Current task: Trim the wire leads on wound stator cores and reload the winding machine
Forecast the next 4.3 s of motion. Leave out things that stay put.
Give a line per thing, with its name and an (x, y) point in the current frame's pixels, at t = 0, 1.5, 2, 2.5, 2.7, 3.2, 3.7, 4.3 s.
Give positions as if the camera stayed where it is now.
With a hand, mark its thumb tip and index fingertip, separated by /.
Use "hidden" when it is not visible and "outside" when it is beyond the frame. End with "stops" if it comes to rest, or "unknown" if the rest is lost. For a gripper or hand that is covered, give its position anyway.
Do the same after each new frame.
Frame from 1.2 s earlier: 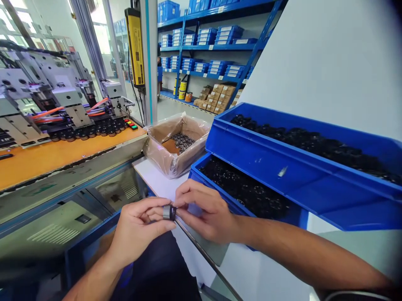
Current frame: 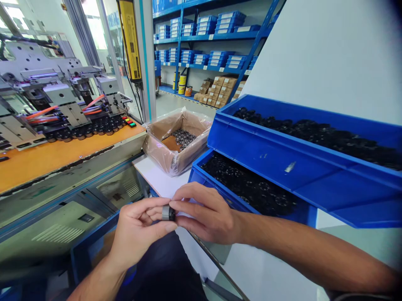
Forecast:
silver metal stator core: (166, 213) (165, 213) (177, 205) (168, 201) (166, 199) (143, 199) (165, 200) (172, 207)
black plastic insulator cap: (172, 214) (170, 214) (179, 201) (166, 199) (162, 198) hidden hidden hidden
right hand: (175, 219)/(171, 208) (175, 224)/(172, 207) (185, 208)/(179, 200) (269, 149)/(280, 150) (270, 145)/(284, 149) (281, 109)/(275, 119) (184, 203)/(182, 206) (186, 209)/(181, 200)

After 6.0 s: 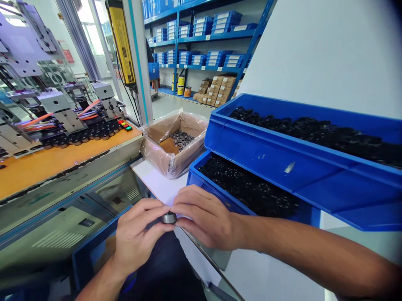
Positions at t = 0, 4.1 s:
black plastic insulator cap: (170, 212) (182, 196)
right hand: (178, 220)/(171, 214) (181, 191)/(178, 189)

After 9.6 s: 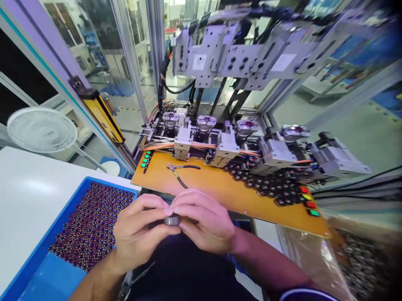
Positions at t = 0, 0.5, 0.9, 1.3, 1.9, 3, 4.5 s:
silver metal stator core: (171, 221) (211, 215) (214, 202) (228, 190) hidden hidden hidden
black plastic insulator cap: (172, 215) (209, 206) (214, 196) hidden hidden hidden hidden
black-handled wire cutters: (178, 171) (178, 171) (178, 171) (178, 171) (178, 171) (179, 177) (186, 110)
left hand: (178, 225)/(177, 211) (207, 217)/(204, 197) (212, 210)/(218, 193) (206, 194)/(205, 182) (190, 185)/(184, 183) (186, 170)/(189, 167) (174, 174)/(173, 178)
right hand: (175, 218)/(169, 216) (214, 225)/(214, 212) (222, 212)/(218, 198) (232, 192)/(227, 187) (245, 186)/(243, 179) (194, 180)/(187, 170) (171, 104)/(175, 101)

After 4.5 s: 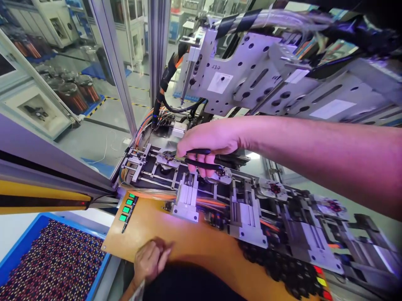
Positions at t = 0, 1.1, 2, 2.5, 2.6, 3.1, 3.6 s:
black-handled wire cutters: (193, 159) (194, 160) (191, 160) (230, 148) (249, 161) (254, 176) (254, 176)
left hand: (167, 246)/(164, 253) (167, 245)/(166, 251) (162, 249)/(165, 254) (164, 247)/(167, 248) stops
right hand: (174, 159)/(183, 163) (177, 158)/(187, 167) (174, 163)/(183, 165) (228, 155)/(242, 170) (245, 167)/(262, 181) (247, 179)/(266, 193) (247, 180)/(262, 190)

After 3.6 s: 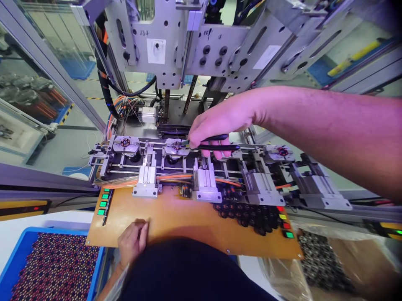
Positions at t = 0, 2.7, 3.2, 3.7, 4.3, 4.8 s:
black-handled wire cutters: (203, 145) (389, 137) (363, 138) (357, 164) (191, 229) (190, 247)
right hand: (186, 149)/(201, 155) (345, 127)/outside (365, 91)/(389, 124) (389, 191)/(327, 166) (190, 227)/(186, 229) (210, 225)/(213, 228)

